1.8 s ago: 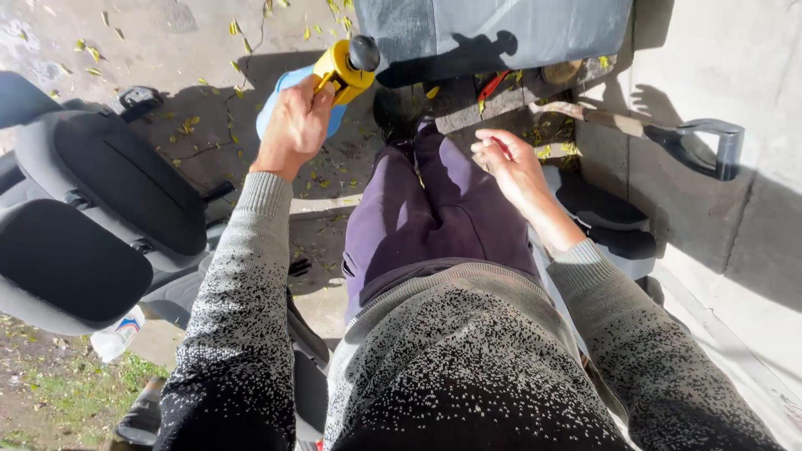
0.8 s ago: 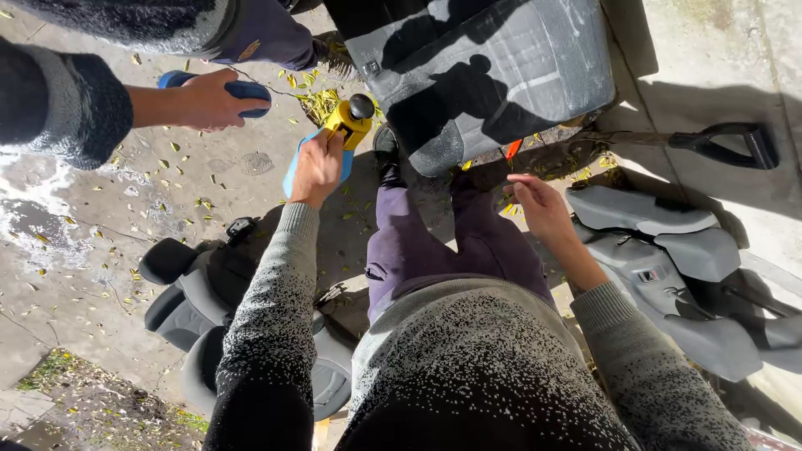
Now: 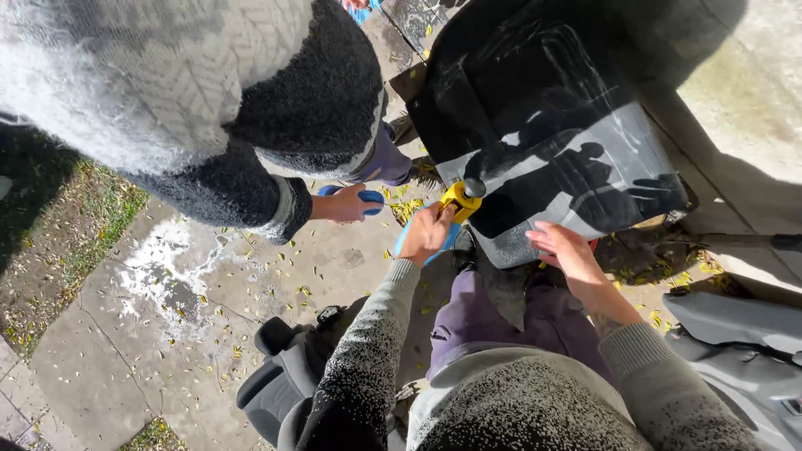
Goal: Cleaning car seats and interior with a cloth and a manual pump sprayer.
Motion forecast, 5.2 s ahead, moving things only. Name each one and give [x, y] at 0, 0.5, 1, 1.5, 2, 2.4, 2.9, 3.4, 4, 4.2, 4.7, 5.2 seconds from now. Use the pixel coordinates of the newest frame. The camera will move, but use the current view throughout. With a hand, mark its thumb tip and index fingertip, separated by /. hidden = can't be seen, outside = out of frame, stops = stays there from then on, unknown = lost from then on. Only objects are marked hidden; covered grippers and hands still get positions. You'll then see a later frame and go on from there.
blue and yellow pump sprayer: [446, 217] [475, 255] [470, 256] [470, 251] [449, 237] [430, 219] [434, 233] [424, 218] [415, 224] [406, 227] [414, 200] [413, 169]
left hand: [450, 205]/[445, 208] [481, 288]/[468, 269] [475, 290]/[464, 275] [469, 283]/[463, 274] [443, 240]/[442, 248] [426, 214]/[424, 227] [442, 243]/[440, 240] [434, 241]/[430, 232] [427, 237]/[426, 229] [408, 235]/[406, 238] [405, 190]/[409, 202] [400, 143]/[408, 155]
right hand: [546, 224]/[534, 223] [504, 210]/[479, 217] [498, 218]/[484, 225] [501, 212]/[484, 218] [514, 232]/[503, 229] [505, 235]/[500, 231] [482, 204]/[493, 200] [466, 207]/[474, 201] [471, 210]/[485, 195] [526, 194]/[536, 186] [539, 222]/[550, 215] [551, 225]/[561, 217]

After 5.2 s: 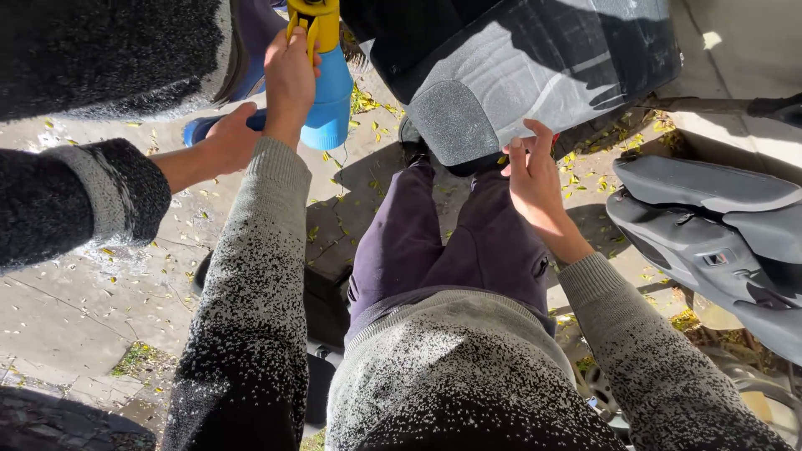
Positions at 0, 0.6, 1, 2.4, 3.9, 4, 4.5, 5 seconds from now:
blue and yellow pump sprayer: [325, 69] [310, 54] [337, 110] [314, 87] [382, 79] [381, 79] [374, 79] [366, 80]
left hand: [296, 29]/[313, 47] outside/[282, 12] [326, 74]/[334, 94] [289, 43]/[305, 63] [384, 43]/[381, 47] unknown
right hand: [515, 141]/[527, 124] [524, 154]/[536, 137] [521, 156]/[532, 140] [522, 162]/[531, 148] [523, 167]/[533, 150] [523, 169]/[534, 153] [541, 183]/[550, 167] [548, 81]/[548, 101]

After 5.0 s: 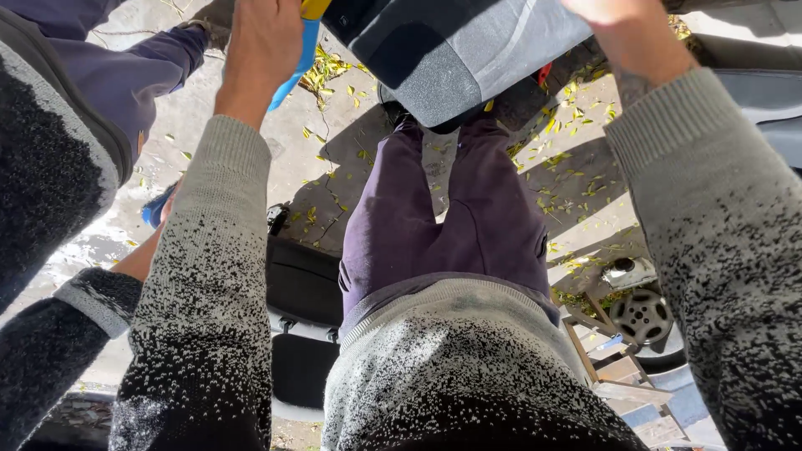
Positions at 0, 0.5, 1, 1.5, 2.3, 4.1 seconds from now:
blue and yellow pump sprayer: [305, 38] [340, 124] [381, 123] [369, 179] [335, 163] [293, 94]
left hand: outside/[290, 2] [374, 126]/[367, 129] [418, 135]/[413, 120] [399, 183]/[391, 183] [343, 169]/[346, 160] [305, 106]/[296, 113]
right hand: outside/[529, 24] [476, 75]/[471, 52] [496, 140]/[498, 119] [502, 146]/[496, 132] [534, 163]/[527, 149] [514, 158]/[509, 143]

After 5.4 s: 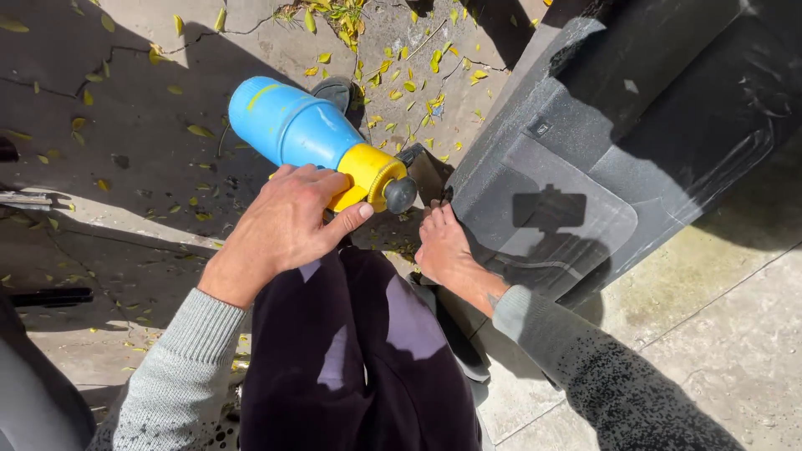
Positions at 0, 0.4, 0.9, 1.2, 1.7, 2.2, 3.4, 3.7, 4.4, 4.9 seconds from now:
blue and yellow pump sprayer: [320, 142] [357, 212] [400, 284] [423, 328] [462, 391] [481, 382] [478, 355] [468, 360] [441, 363] [498, 387]
left hand: [369, 213]/[343, 201] [371, 272]/[363, 241] [404, 339]/[382, 313] [429, 383]/[404, 353] [448, 444]/[438, 408] [438, 441]/[420, 422] [365, 427]/[347, 430] [361, 431]/[342, 433] [353, 435]/[335, 440] [369, 433]/[349, 437]
right hand: [422, 249]/[428, 217] [427, 309]/[421, 285] [490, 235]/[507, 200] [432, 327]/[435, 312] [434, 425]/[422, 396] [480, 408]/[463, 391] [478, 363]/[471, 360] [467, 370]/[457, 365] [440, 373]/[432, 365] [496, 395]/[489, 397]

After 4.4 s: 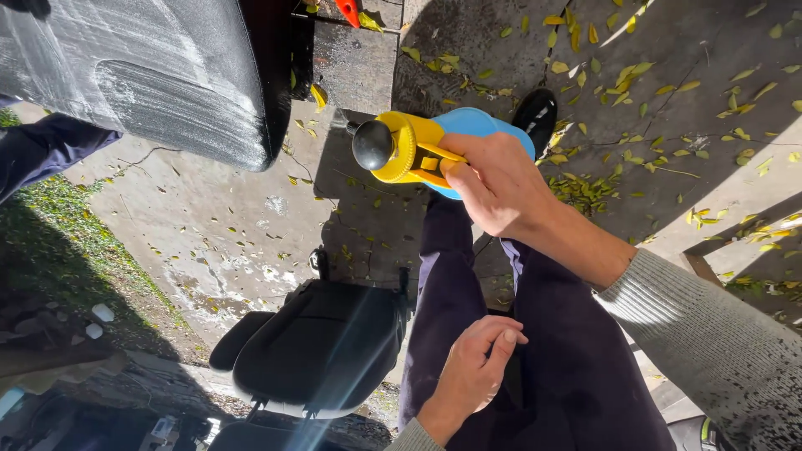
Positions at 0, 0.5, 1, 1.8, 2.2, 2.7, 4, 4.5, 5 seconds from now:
blue and yellow pump sprayer: [439, 148] outside outside hidden hidden hidden outside outside outside
left hand: [513, 330]/[519, 341] [514, 319]/[521, 332] [526, 251]/[535, 270] unknown
right hand: [446, 164]/[440, 168] outside outside outside outside outside outside outside unknown

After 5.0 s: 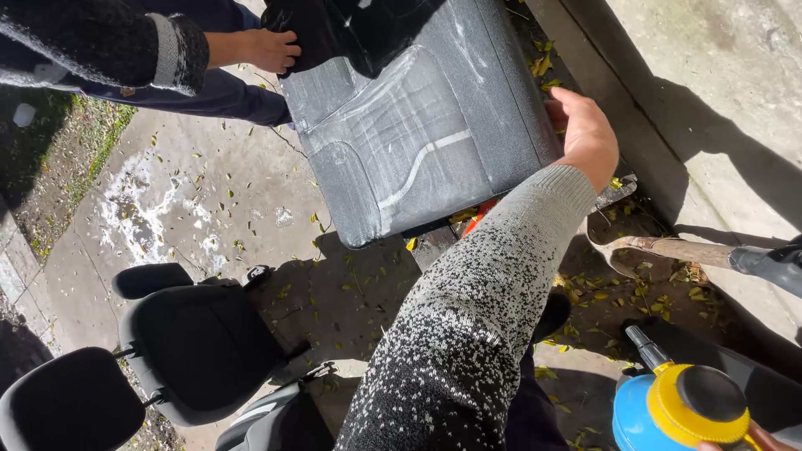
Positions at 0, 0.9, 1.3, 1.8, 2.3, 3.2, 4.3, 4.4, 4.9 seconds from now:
blue and yellow pump sprayer: [679, 420] [685, 428] [684, 435] [677, 410] [671, 413] [659, 413] [668, 369] [673, 369] [695, 370]
left hand: [568, 167]/[573, 129] [539, 197]/[549, 155] [564, 185]/[559, 146] [552, 135]/[555, 101] [533, 130]/[531, 92] [506, 196]/[513, 172] [493, 239]/[513, 220] [490, 240]/[508, 225] [495, 248]/[510, 239]

